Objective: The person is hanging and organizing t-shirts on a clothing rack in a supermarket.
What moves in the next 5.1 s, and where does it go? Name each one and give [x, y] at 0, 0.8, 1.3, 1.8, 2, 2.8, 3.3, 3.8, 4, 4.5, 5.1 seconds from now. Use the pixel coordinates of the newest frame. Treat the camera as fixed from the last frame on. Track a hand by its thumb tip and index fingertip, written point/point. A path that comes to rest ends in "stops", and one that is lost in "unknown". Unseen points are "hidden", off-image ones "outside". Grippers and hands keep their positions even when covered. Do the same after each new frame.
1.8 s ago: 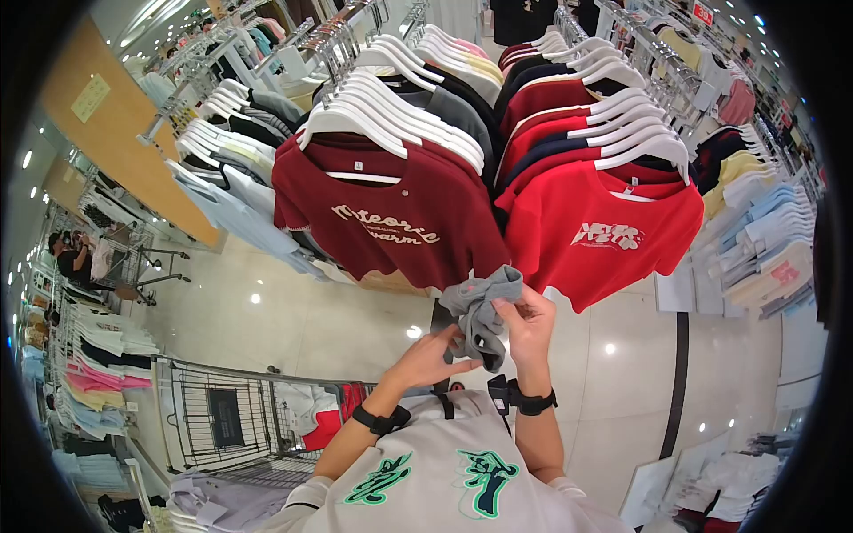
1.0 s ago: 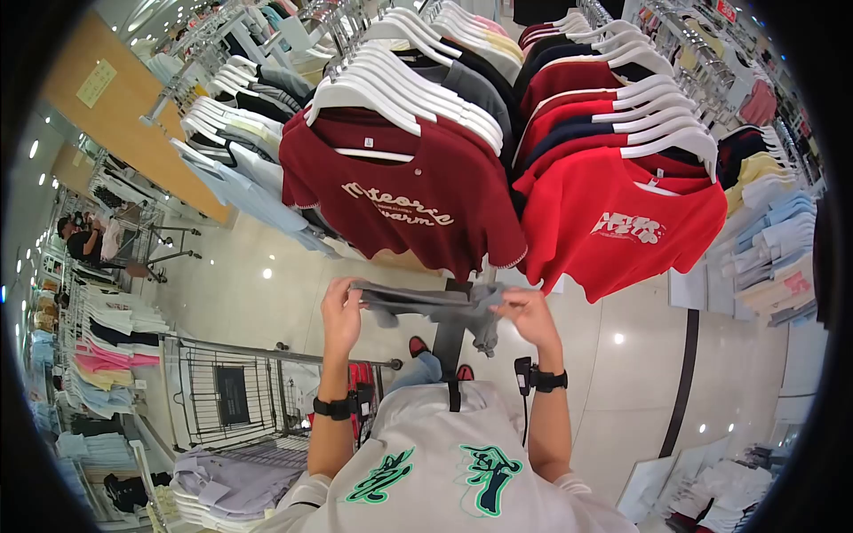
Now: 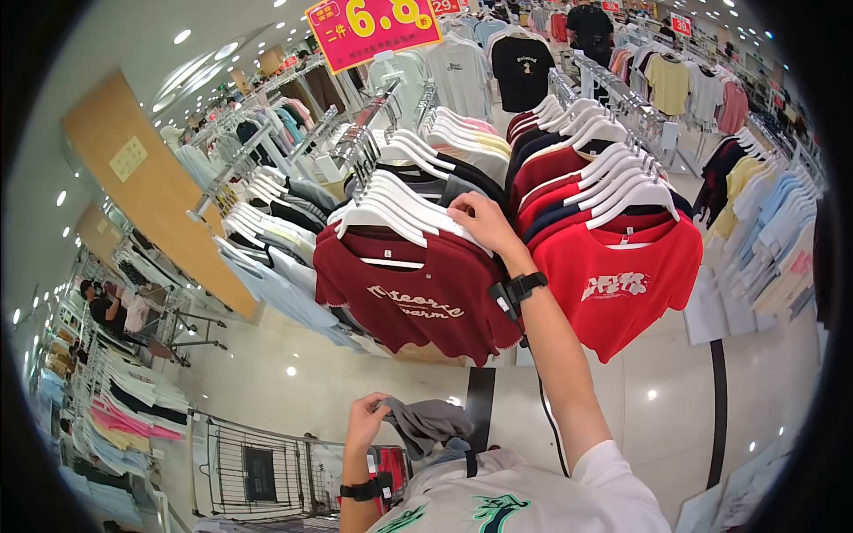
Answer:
gray t-shirt: [429, 424] [431, 419] [410, 423] [425, 405] [426, 390] [400, 398] [460, 412] [447, 395] [441, 365] [400, 316] [407, 316]
white plastic hanger: [407, 196] [407, 189] [536, 248] [541, 325] [470, 329] [435, 395] [460, 391] [449, 337] [423, 285] [366, 236] [370, 225]
left hand: [388, 402]/[392, 395] [406, 412]/[412, 401] [385, 409]/[387, 406] [399, 377]/[392, 381] [404, 359]/[399, 363] [337, 354]/[338, 357] [427, 388]/[408, 389] [390, 358]/[374, 345] [362, 313]/[357, 302] [322, 266]/[320, 260] [352, 219]/[324, 196]
right hand: [452, 210]/[454, 209] [441, 211]/[454, 208] [565, 298]/[570, 289] [598, 346]/[559, 371] [536, 357]/[502, 378] [463, 401]/[471, 406] [490, 386]/[486, 385] [512, 364]/[524, 363] [496, 318]/[510, 317] [436, 264]/[458, 266] [414, 243]/[440, 203]

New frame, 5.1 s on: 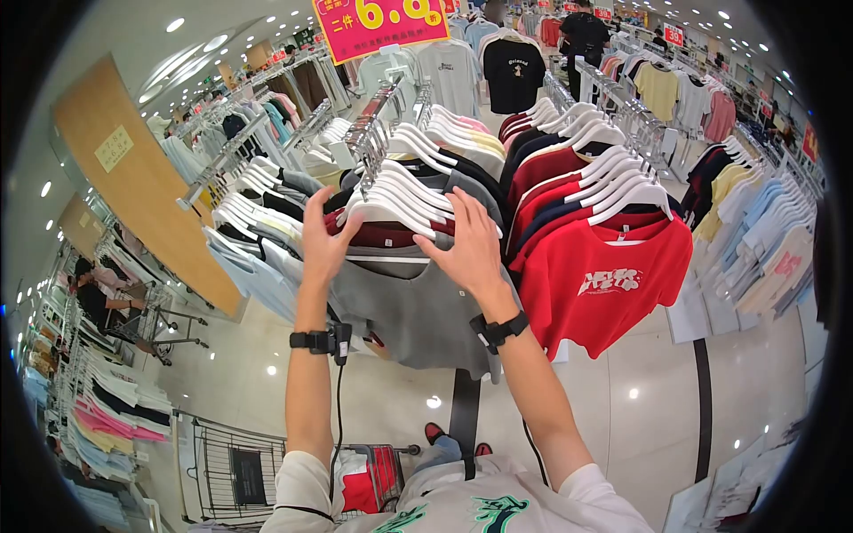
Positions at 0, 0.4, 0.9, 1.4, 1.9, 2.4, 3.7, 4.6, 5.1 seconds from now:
gray t-shirt: [413, 309] [405, 306] [399, 300] [394, 305] [409, 310] [421, 292] [416, 282] stops
white t-shirt with black lettering: [349, 469] [349, 469] [349, 469] [349, 469] [349, 469] [349, 469] [349, 469] [349, 469] [324, 479]
white plastic hanger: [378, 216] [380, 213] [375, 221] [383, 228] [383, 233] [390, 209] [381, 196] stops
white plastic hanger: [426, 195] [426, 195] [426, 195] [426, 195] [431, 202] [427, 168] [434, 171] [619, 161] [538, 346]
left hand: [360, 210]/[330, 185] [380, 191]/[355, 180] [376, 199]/[353, 183] [397, 190]/[360, 182] [396, 193]/[372, 183] [401, 175]/[375, 167] [391, 210]/[337, 190] [353, 491]/[346, 489] [344, 457]/[328, 453]
right hand: [424, 234]/[450, 195] [430, 240]/[439, 200] [421, 255]/[434, 210] [418, 266]/[434, 221] [461, 239]/[470, 223] [454, 191]/[461, 194] [452, 186]/[459, 173] [673, 253]/[672, 248] [590, 349]/[568, 361]

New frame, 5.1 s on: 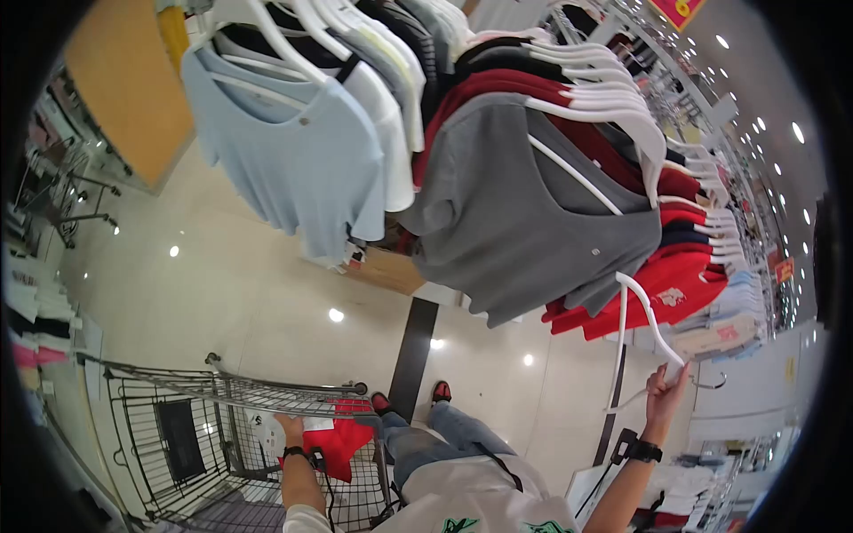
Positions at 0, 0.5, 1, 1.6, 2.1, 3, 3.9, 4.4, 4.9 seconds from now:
white t-shirt with black lettering: [273, 433] [288, 424] [290, 424] [346, 489] [591, 469] [623, 438] [647, 416] [589, 415] [585, 433]
white plastic hanger: [649, 344] [627, 370] [605, 350] [624, 376] [628, 382] [656, 368] [760, 371] [670, 383] [626, 407]
left hand: [301, 407]/[276, 399] [286, 406]/[281, 405] [297, 433]/[289, 434] [310, 498]/[305, 489] outside/[632, 517] [644, 435]/[633, 418] [506, 499]/[477, 480] [488, 400]/[501, 390] [604, 419]/[590, 419]
right hand: [688, 359]/[664, 362] [671, 380]/[651, 392] [645, 354]/[625, 369] [643, 376]/[631, 387] [634, 395]/[624, 399] [644, 399]/[645, 397] [731, 420]/[732, 413] [659, 409]/[657, 403] [616, 415]/[620, 410]

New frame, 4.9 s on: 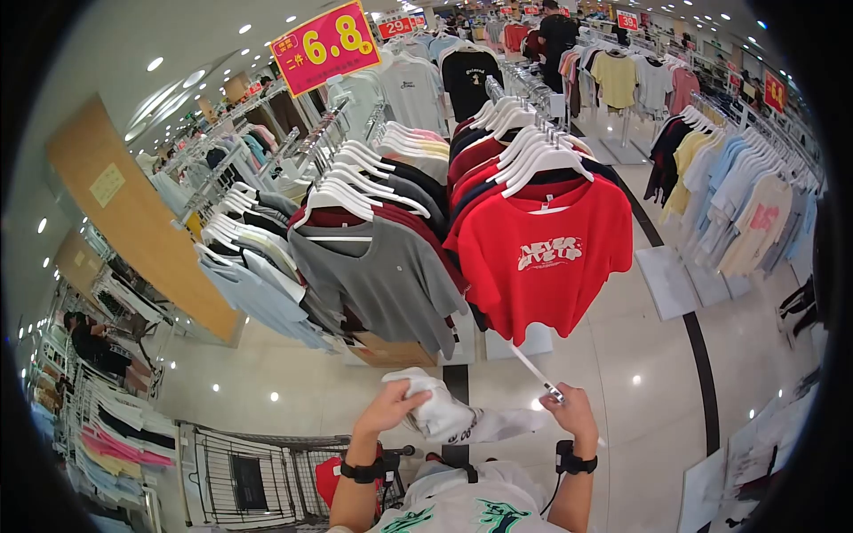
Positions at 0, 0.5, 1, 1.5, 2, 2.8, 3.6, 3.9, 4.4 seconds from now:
white t-shirt with black lettering: [460, 417] [458, 437] [465, 435] [473, 417] [462, 403] [431, 418] [452, 408] [456, 417] [388, 361]
white plastic hanger: [549, 386] [437, 388] [428, 384] [478, 355] [503, 361] [463, 354] [453, 386] [452, 365] [365, 278]
left hand: [428, 391]/[426, 395] [467, 425]/[475, 409] [454, 432]/[454, 421] [442, 425]/[442, 425] [404, 390]/[408, 382] [408, 377]/[407, 370] [436, 393]/[427, 381] [413, 385]/[402, 382] [330, 309]/[325, 312]
right hand: [543, 399]/[552, 392] [466, 425]/[472, 407] [464, 422]/[473, 411] [500, 400]/[518, 394] [517, 392]/[529, 391] [562, 362]/[513, 396] [478, 380]/[479, 393] [495, 369]/[497, 356] [422, 305]/[442, 307]

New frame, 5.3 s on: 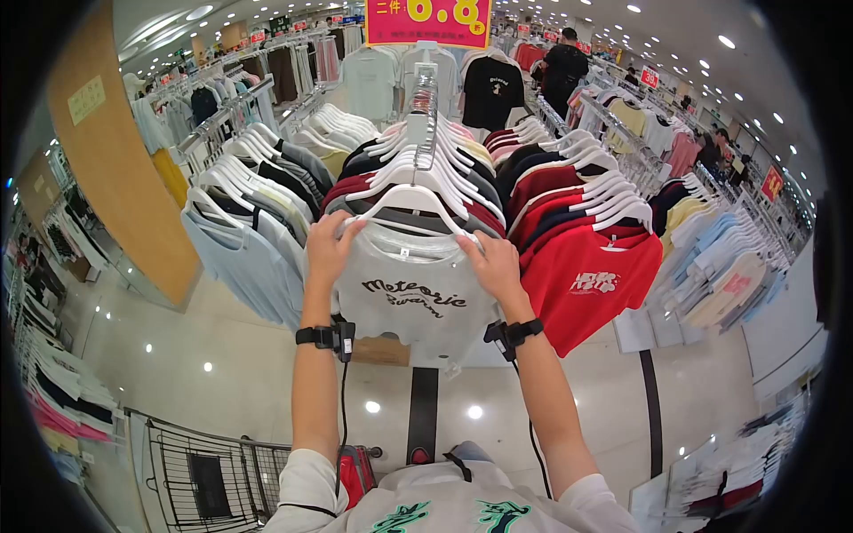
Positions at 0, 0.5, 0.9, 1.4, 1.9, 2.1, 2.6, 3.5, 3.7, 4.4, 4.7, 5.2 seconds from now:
white t-shirt with black lettering: [411, 296] [411, 294] [409, 296] [392, 298] [371, 274] [377, 272] [384, 268] [371, 290] [397, 284] [411, 283] stops
red t-shirt with gray print: [355, 473] [355, 473] [355, 473] [355, 473] [355, 473] [355, 473] [285, 470] [332, 474] [340, 482] [363, 431] [390, 419] [433, 393]
white plastic hanger: [411, 201] [407, 198] [409, 196] [402, 187] [402, 180] [408, 176] [409, 173] [387, 199] [404, 195] stops
white plastic hanger: [460, 187] [460, 187] [460, 187] [460, 187] [460, 187] [460, 187] [460, 187] [460, 187] [460, 187] [446, 170] [482, 147] [569, 265]
left hand: [362, 220]/[351, 221] [361, 221]/[346, 223] [358, 235]/[338, 239] [340, 445]/[343, 440] [346, 509]/[349, 508] [354, 502]/[352, 500] [358, 475]/[344, 476] [305, 483]/[300, 484] [279, 480]/[274, 481] [247, 415]/[249, 420] [303, 384]/[303, 375] [382, 355]/[392, 363]
right hand: [458, 235]/[475, 247] [458, 234]/[476, 246] [463, 237]/[479, 246] [444, 239]/[454, 247] [431, 232]/[436, 241] [439, 231]/[447, 250] [448, 229]/[447, 235] [435, 248]/[442, 246] [485, 238]/[488, 229] [484, 187]/[488, 195] [530, 165]/[532, 177] [598, 291]/[588, 301]

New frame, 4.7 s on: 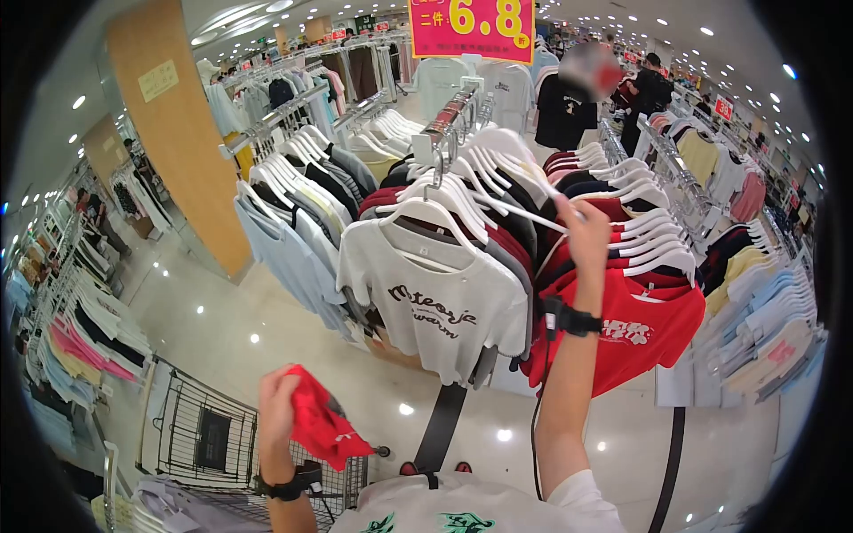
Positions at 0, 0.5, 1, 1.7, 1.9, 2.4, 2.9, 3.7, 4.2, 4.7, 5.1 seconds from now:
red t-shirt with gray print: [324, 420] [372, 414] [461, 368] [436, 398] [441, 408] [471, 409] [462, 388] [475, 404] [489, 399] [488, 418] [460, 434]
white plastic hanger: [517, 171] [594, 311] [595, 333] [523, 312] [473, 322] [501, 315] [540, 337] [532, 345] [535, 380] [572, 396] [581, 397]
left hand: [292, 370]/[296, 363] [364, 363]/[371, 372] [438, 322]/[446, 328] [450, 368]/[450, 358] [457, 375]/[454, 362] [440, 399]/[443, 392] [407, 354]/[413, 359] [423, 377]/[428, 372] [432, 366]/[436, 366] [458, 380]/[457, 384] [453, 409]/[452, 406]
right hand: [559, 196]/[564, 209] [616, 347]/[603, 355] [620, 387]/[571, 401] [476, 382]/[506, 360] [446, 382]/[467, 368] [484, 384]/[506, 381] [517, 381]/[537, 384] [515, 397]/[534, 400] [528, 414]/[538, 412] [601, 418]/[578, 408] [603, 440]/[562, 432]

